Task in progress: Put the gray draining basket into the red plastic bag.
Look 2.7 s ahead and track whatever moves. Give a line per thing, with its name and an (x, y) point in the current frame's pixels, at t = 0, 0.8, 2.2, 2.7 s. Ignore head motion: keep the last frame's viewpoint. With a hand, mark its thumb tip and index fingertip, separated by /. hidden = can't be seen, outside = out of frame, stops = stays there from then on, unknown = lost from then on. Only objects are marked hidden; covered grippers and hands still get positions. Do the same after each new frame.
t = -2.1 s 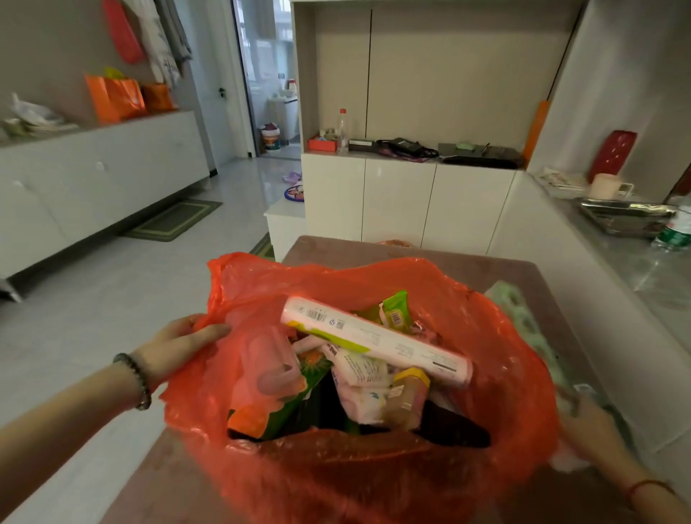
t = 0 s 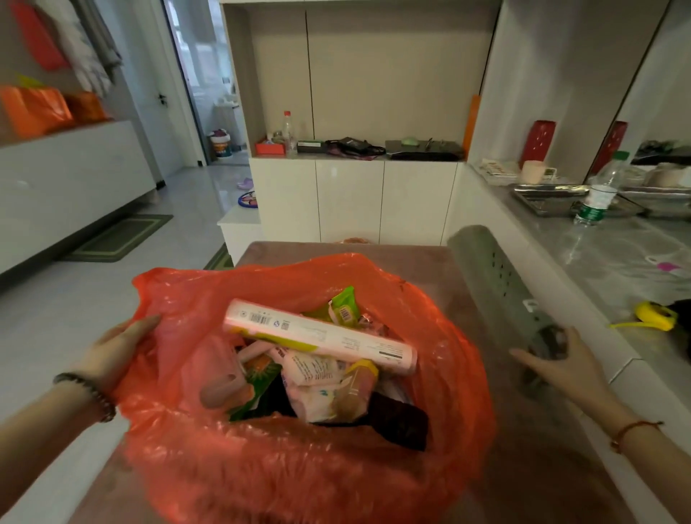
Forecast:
gray draining basket: (505, 297) (281, 406) (281, 406) hidden
red plastic bag: (308, 394) (260, 444) (248, 455) (275, 375)
left hand: (142, 321)/(152, 328) (97, 325)/(83, 343) (131, 241)/(136, 254) (157, 108)/(167, 113)
right hand: (509, 352)/(543, 326) (420, 361)/(452, 310) (375, 321)/(384, 328) (429, 145)/(425, 134)

